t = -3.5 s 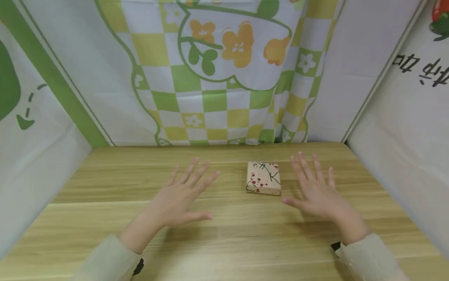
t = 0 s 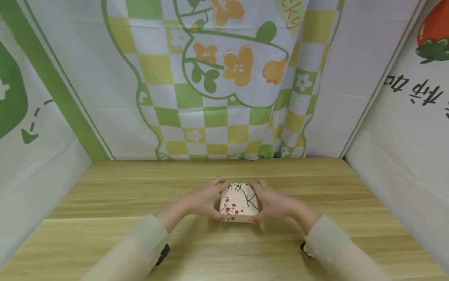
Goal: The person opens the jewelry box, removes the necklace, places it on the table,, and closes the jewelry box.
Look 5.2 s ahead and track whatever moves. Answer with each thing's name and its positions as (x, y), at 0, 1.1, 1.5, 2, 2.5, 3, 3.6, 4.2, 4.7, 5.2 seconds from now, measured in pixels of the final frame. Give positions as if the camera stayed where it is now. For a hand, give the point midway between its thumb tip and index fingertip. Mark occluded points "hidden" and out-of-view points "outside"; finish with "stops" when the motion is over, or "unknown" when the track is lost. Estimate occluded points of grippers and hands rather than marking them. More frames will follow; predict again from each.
floral jewelry box lid: (239, 201) (225, 233) (225, 234) (222, 235) (224, 225) (223, 208) (222, 203) (225, 198) stops
left hand: (223, 198) (209, 229) (206, 228) (202, 233) (204, 223) (202, 209) (203, 204) (206, 200) stops
right hand: (241, 199) (230, 228) (227, 226) (217, 230) (220, 222) (218, 206) (217, 202) (222, 194) stops

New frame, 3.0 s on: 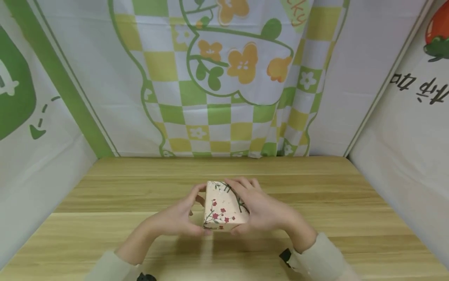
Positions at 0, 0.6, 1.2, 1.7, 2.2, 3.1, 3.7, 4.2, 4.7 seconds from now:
floral jewelry box lid: (226, 205) (226, 200) (228, 195) (228, 193) (229, 192) (243, 182) (273, 182) (275, 194) (281, 207)
beige jewelry box base: hidden hidden hidden (226, 217) (226, 217) (225, 203) (220, 194) stops
thin silver necklace: hidden hidden hidden hidden hidden (224, 206) (219, 196) stops
left hand: (206, 206) (207, 201) (210, 197) (208, 196) (208, 197) (206, 195) (199, 192) stops
right hand: (221, 203) (220, 198) (225, 191) (225, 191) (225, 189) (239, 182) (266, 181) (269, 193) (275, 204)

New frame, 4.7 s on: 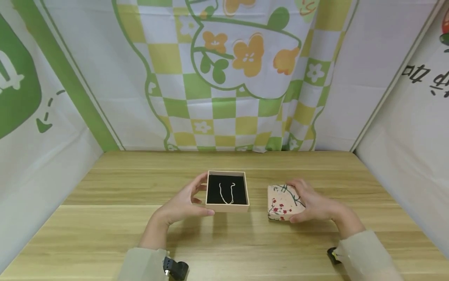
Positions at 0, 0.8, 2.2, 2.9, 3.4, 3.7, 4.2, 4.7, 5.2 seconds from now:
beige jewelry box base: (227, 191) (228, 191) (233, 190) (233, 190) (234, 189) (236, 191) (235, 191) (236, 193) (238, 195)
black foam insert: (227, 190) (227, 189) (233, 189) (233, 189) (235, 189) (237, 191) (236, 191) (237, 193) (238, 195)
thin silver necklace: (227, 194) (227, 193) (232, 194) (231, 191) (235, 185) (238, 181) stops
left hand: (207, 188) (206, 188) (214, 187) (214, 189) (214, 188) (215, 189) (216, 189) stops
right hand: (280, 199) (283, 202) (227, 200) (230, 198) (234, 191) (236, 184) (240, 179) stops

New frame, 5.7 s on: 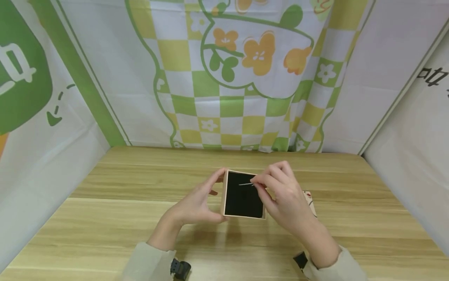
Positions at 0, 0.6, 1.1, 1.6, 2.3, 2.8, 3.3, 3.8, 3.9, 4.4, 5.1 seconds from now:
right hand: (247, 182) (248, 182) (250, 184) (251, 182) (250, 182) (249, 186) (248, 192) (253, 183) (250, 184) (259, 191) (257, 183)

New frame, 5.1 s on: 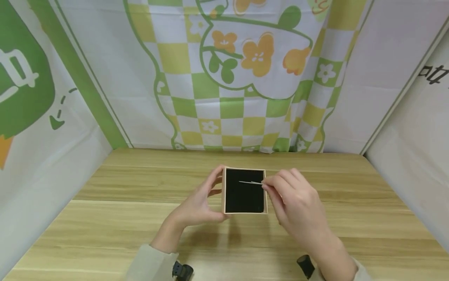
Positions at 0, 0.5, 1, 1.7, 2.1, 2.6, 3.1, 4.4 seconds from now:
beige jewelry box base: (245, 191) (245, 190) (245, 188) (246, 193) (246, 193) (242, 192) (230, 205) (210, 220)
black foam insert: (245, 191) (245, 190) (246, 188) (248, 193) (248, 193) (244, 192) (235, 201) (237, 196)
thin silver necklace: (255, 183) (253, 189) (253, 194) (254, 199) (255, 199) (252, 199) (243, 210) (245, 205)
left hand: (224, 191) (223, 190) (224, 190) (225, 192) (226, 193) (222, 190) (212, 201) (189, 215)
right hand: (256, 184) (253, 194) (255, 178) (250, 182) (253, 182) (249, 177) (241, 187) (245, 183)

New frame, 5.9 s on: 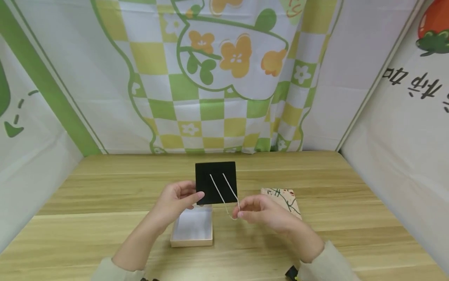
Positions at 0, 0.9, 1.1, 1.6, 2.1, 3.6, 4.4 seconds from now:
black foam insert: (216, 183) (216, 185) (214, 185) (211, 181) (210, 185) (206, 193) (216, 194)
thin silver necklace: (228, 198) (227, 197) (226, 193) (227, 188) (232, 188) (257, 165) (259, 173)
left hand: (198, 190) (199, 193) (198, 193) (194, 190) (193, 192) (187, 199) (200, 199)
right hand: (229, 212) (226, 208) (227, 205) (230, 200) (238, 193) (287, 146) (278, 143)

